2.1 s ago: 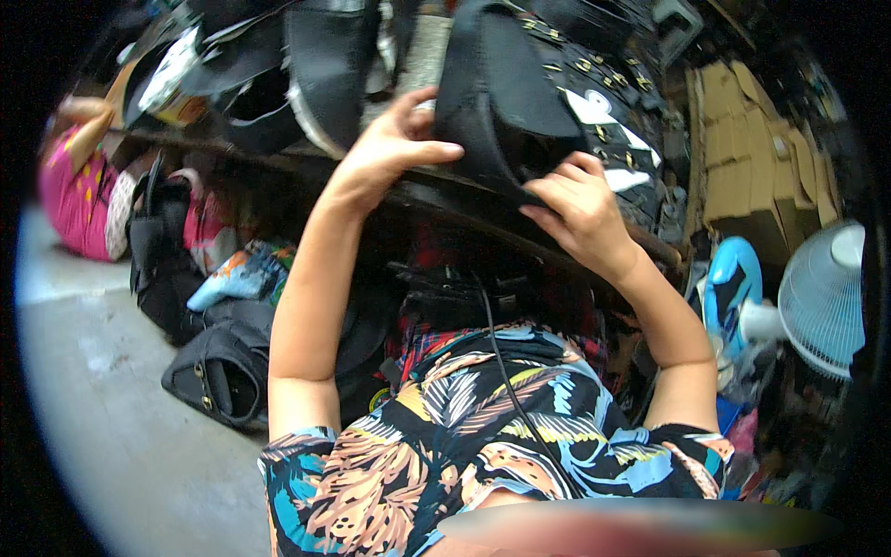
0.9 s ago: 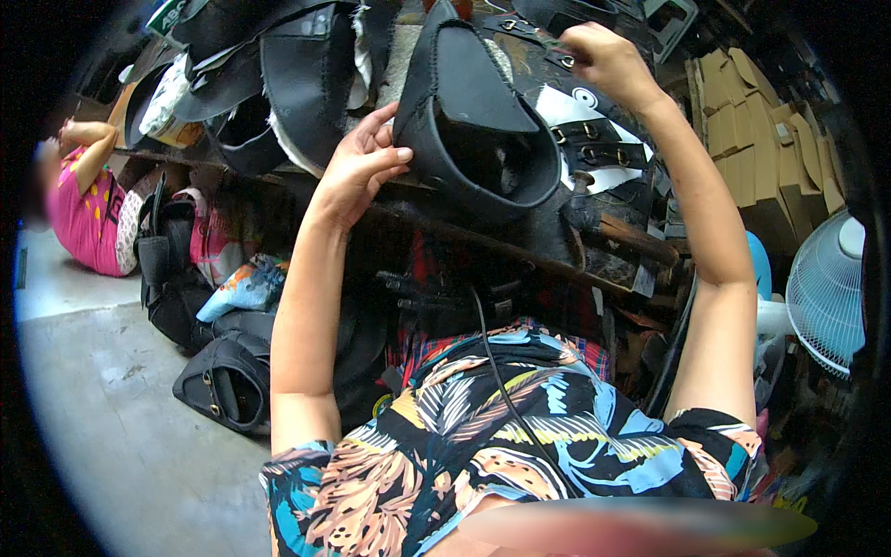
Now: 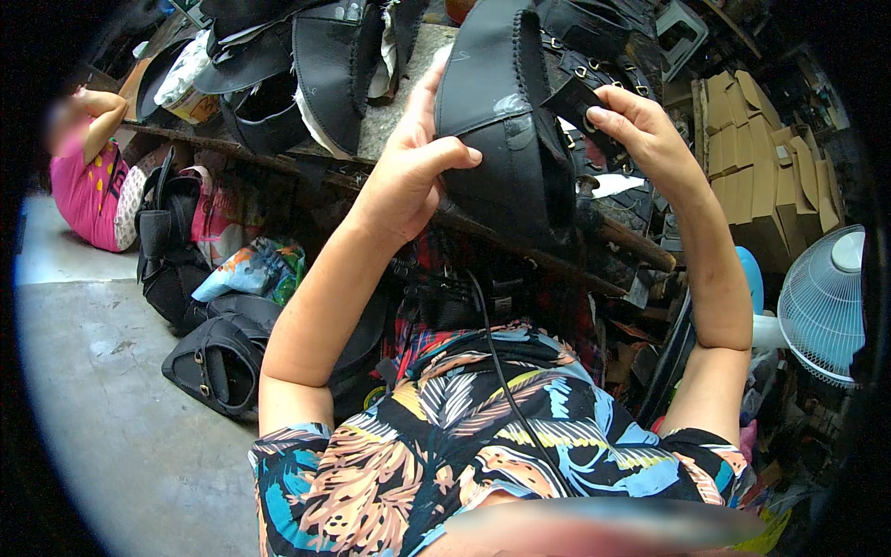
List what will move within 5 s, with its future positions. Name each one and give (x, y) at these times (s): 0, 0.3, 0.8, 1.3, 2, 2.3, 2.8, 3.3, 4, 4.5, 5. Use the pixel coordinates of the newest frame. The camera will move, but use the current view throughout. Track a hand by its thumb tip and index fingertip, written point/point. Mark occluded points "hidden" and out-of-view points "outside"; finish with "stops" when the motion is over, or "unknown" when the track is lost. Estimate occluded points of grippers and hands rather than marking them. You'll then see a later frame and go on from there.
black leather loafer upper: (498, 125) (513, 139) (515, 151) (503, 156) (512, 131) (510, 130) (516, 133) (514, 133) (514, 134) (513, 140) (510, 132)
black strap with gold horsebit buckle: (588, 117) (567, 121) (560, 130) (566, 136) (608, 136) (578, 156) (580, 150) (590, 138) (572, 153) (565, 158) (557, 164)
left hand: (473, 146)/(468, 68) (507, 117)/(512, 81) (500, 103)/(506, 103) (476, 108)/(480, 89) (505, 111)/(480, 36) (506, 104)/(503, 57) (511, 112)/(505, 61) (505, 107)/(500, 61) (510, 114)/(504, 69) (507, 121)/(501, 75) (535, 148)/(505, 82)
right hand: (591, 109)/(578, 115) (571, 119)/(560, 113) (562, 128)/(550, 127) (571, 129)/(552, 132) (603, 98)/(602, 126) (564, 125)/(573, 157) (561, 118)/(574, 150) (564, 110)/(579, 139) (551, 123)/(574, 157) (541, 128)/(558, 157) (537, 138)/(557, 164)

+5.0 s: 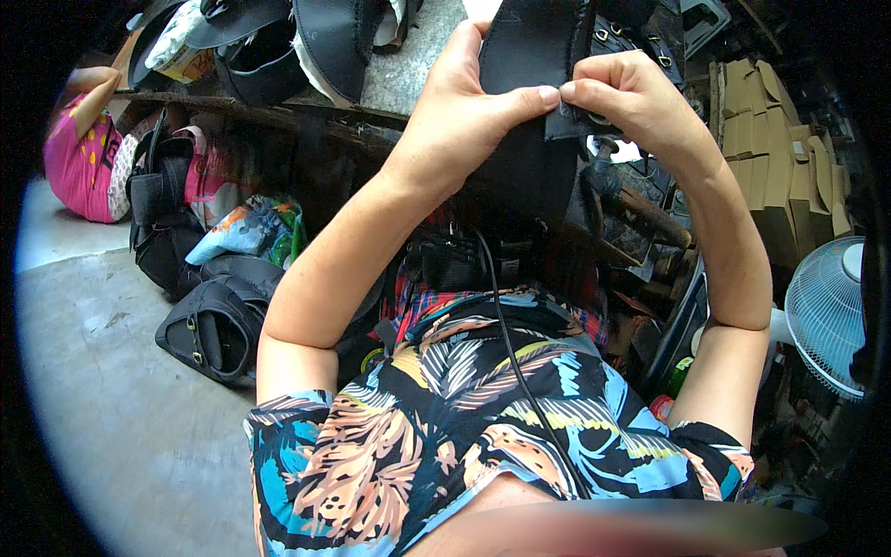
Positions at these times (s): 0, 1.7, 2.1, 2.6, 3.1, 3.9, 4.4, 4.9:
black leather loafer upper: (532, 84) (491, 90) (507, 74) (539, 93) (524, 117) (524, 137) stops
black strap with gold horsebit buckle: (582, 121) (528, 97) (507, 20) (499, 104) (472, 131) (492, 119) stops
left hand: (559, 102)/(528, 32) (502, 92)/(473, 44) (429, 59)/(440, 10) (450, 84)/(420, 33) (472, 144)/(463, 117) (504, 108)/(493, 104) (505, 102)/(494, 103) (512, 111)/(495, 109)
right hand: (560, 92)/(580, 121) (496, 81)/(512, 100) (635, 42)/(593, 28) (615, 112)/(585, 76) (566, 141)/(565, 90) (552, 144)/(546, 106) (554, 157)/(550, 97) (552, 156)/(549, 108)

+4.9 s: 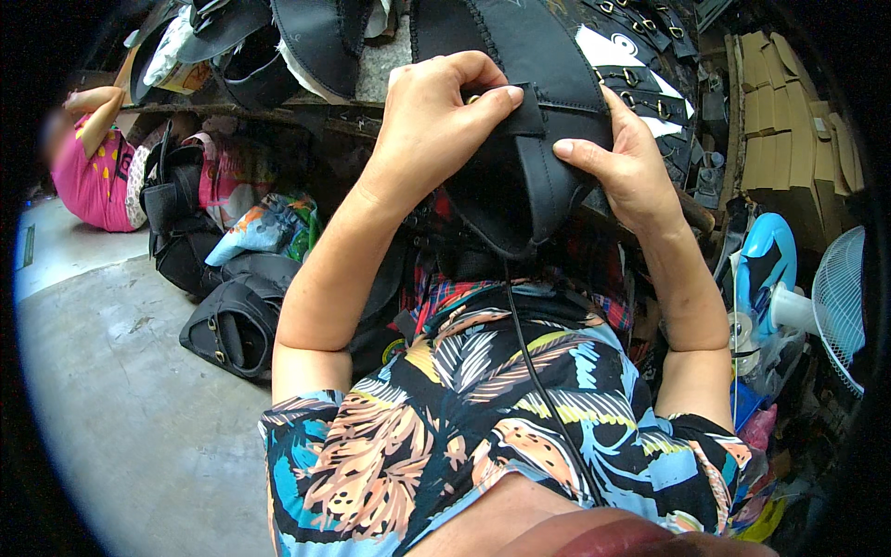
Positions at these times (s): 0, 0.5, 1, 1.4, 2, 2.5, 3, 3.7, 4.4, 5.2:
black leather loafer upper: (526, 118) (528, 121) (527, 120) (528, 117) (527, 125) (526, 122) (520, 117) (518, 99) (517, 123) (512, 87)
black strap with gold horsebit buckle: (496, 109) (501, 110) (502, 113) (503, 113) (518, 118) (517, 116) (512, 114) (486, 104) (519, 115) (501, 71)
left hand: (512, 93)/(496, 92) (514, 90)/(500, 86) (515, 99)/(495, 92) (524, 104)/(503, 93) (522, 100)/(500, 88) (519, 102)/(495, 86) (517, 93)/(499, 80) (439, 62)/(415, 32) (439, 105)/(456, 80) (432, 71)/(377, 43)
right hand: (558, 138)/(553, 88) (563, 113)/(549, 83) (560, 122)/(546, 92) (553, 129)/(547, 95) (548, 113)/(538, 87) (546, 112)/(534, 88) (532, 114)/(526, 94) (560, 82)/(551, 68) (611, 111)/(583, 81) (589, 68)/(567, 52)

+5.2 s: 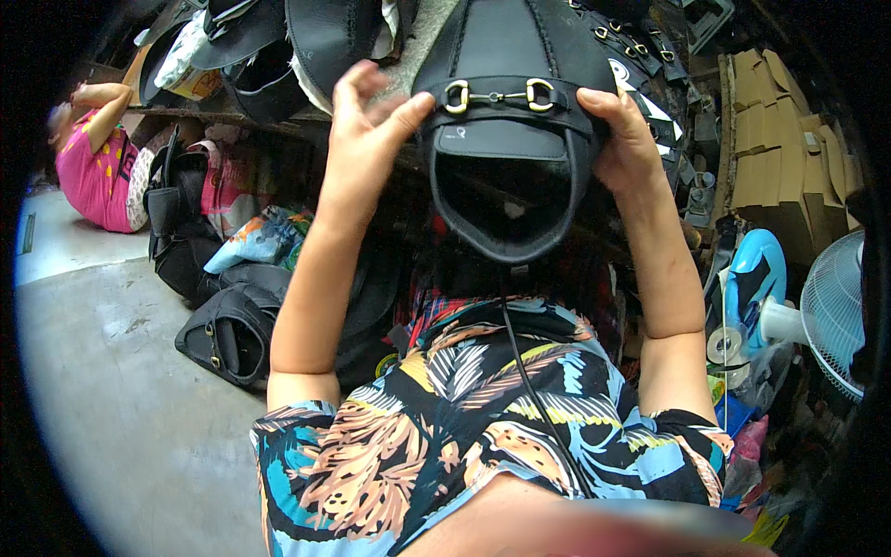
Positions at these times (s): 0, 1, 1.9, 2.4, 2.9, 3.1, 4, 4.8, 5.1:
black leather loafer upper: (507, 111) (516, 137) (509, 126) (500, 126) (510, 109) (509, 107) (507, 111) (495, 96) (509, 108)
black strap with gold horsebit buckle: (497, 96) (541, 134) (526, 123) (513, 120) (541, 122) (540, 114) (529, 108) (500, 86) (513, 90)
left hand: (433, 95)/(383, 65) (436, 128)/(441, 86) (439, 137)/(439, 78) (426, 142)/(438, 72) (438, 143)/(447, 59) (442, 138)/(449, 64) (444, 126)/(441, 59) (425, 107)/(424, 55) (438, 120)/(436, 51)
right hand: (579, 94)/(560, 78) (601, 118)/(567, 92) (586, 105)/(569, 70) (586, 137)/(559, 70) (595, 118)/(561, 70) (594, 113)/(564, 70) (593, 107)/(563, 64) (582, 92)/(565, 54) (599, 100)/(570, 56)

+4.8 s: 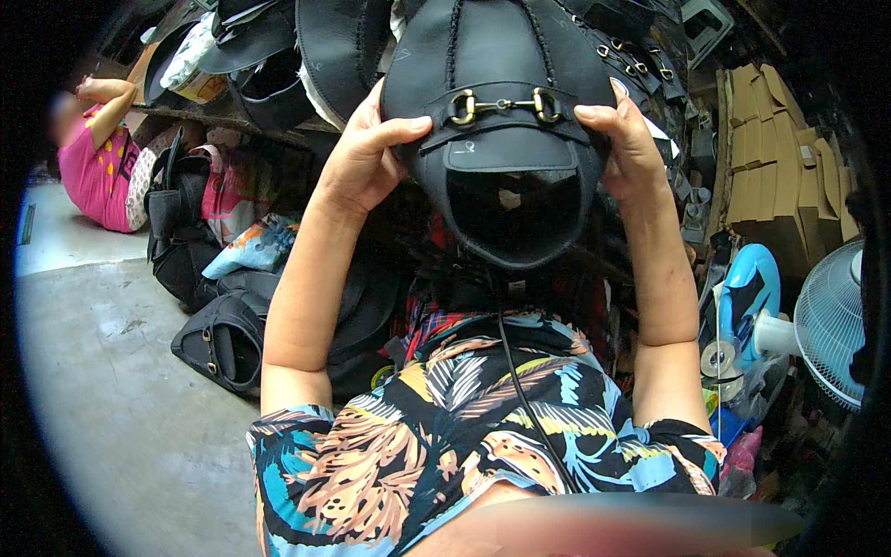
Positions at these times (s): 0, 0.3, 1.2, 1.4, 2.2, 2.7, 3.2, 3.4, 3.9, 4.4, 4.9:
black leather loafer upper: (498, 114) (512, 126) (569, 99) (556, 107) (546, 116) (540, 136) (537, 146) (561, 126) (566, 125) (587, 143) (562, 135)
black strap with gold horsebit buckle: (504, 104) (516, 109) (479, 90) (477, 94) (508, 123) (510, 131) (508, 136) (488, 103) (489, 106) (473, 129) (517, 132)
left hand: (431, 123)/(430, 71) (444, 136)/(442, 67) (523, 119)/(509, 63) (514, 111)/(513, 80) (524, 87)/(496, 70) (518, 84)/(503, 92) (516, 69)/(488, 95) (550, 134)/(507, 45) (539, 148)/(499, 34) (509, 163)/(525, 73) (486, 122)/(431, 21)
right hand: (583, 111)/(567, 73) (599, 120)/(573, 76) (652, 145)/(592, 87) (587, 128)/(585, 80) (547, 132)/(566, 90) (560, 141)/(571, 103) (545, 135)/(570, 99) (557, 120)/(588, 88) (569, 122)/(600, 94) (692, 148)/(602, 92) (639, 130)/(612, 74)

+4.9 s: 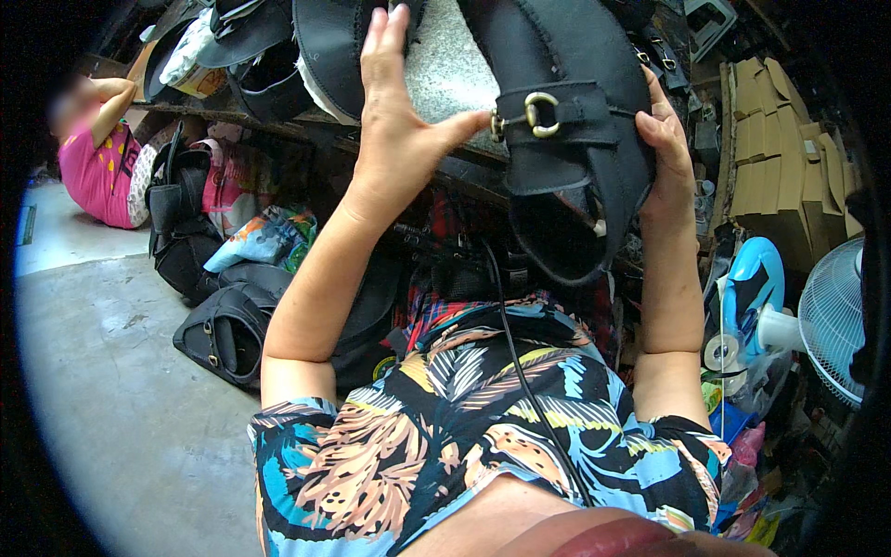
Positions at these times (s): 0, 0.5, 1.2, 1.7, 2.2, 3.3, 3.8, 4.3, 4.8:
black leather loafer upper: (564, 123) (506, 131) (509, 158) (492, 144) (472, 101) (466, 118) stops
black strap with gold horsebit buckle: (518, 120) (523, 117) (525, 149) (490, 136) (454, 92) (488, 122) stops
hammer with wooden handle: hidden hidden hidden hidden hidden (560, 96) (553, 117) (582, 102) (611, 58)
left hand: (486, 109)/(429, 9) (447, 109)/(444, 88) (437, 134)/(441, 106) (423, 121)/(437, 96) (428, 100)/(400, 37) (500, 149)/(477, 138) (495, 148)/(478, 134) (499, 151)/(479, 136) (504, 150)/(477, 135)
right hand: (642, 118)/(614, 62) (581, 123)/(559, 83) (596, 149)/(556, 110) (572, 139)/(547, 94) (521, 97)/(524, 67) (585, 116)/(582, 82) (568, 122)/(563, 95) (604, 125)/(602, 89) (614, 99)/(613, 61)

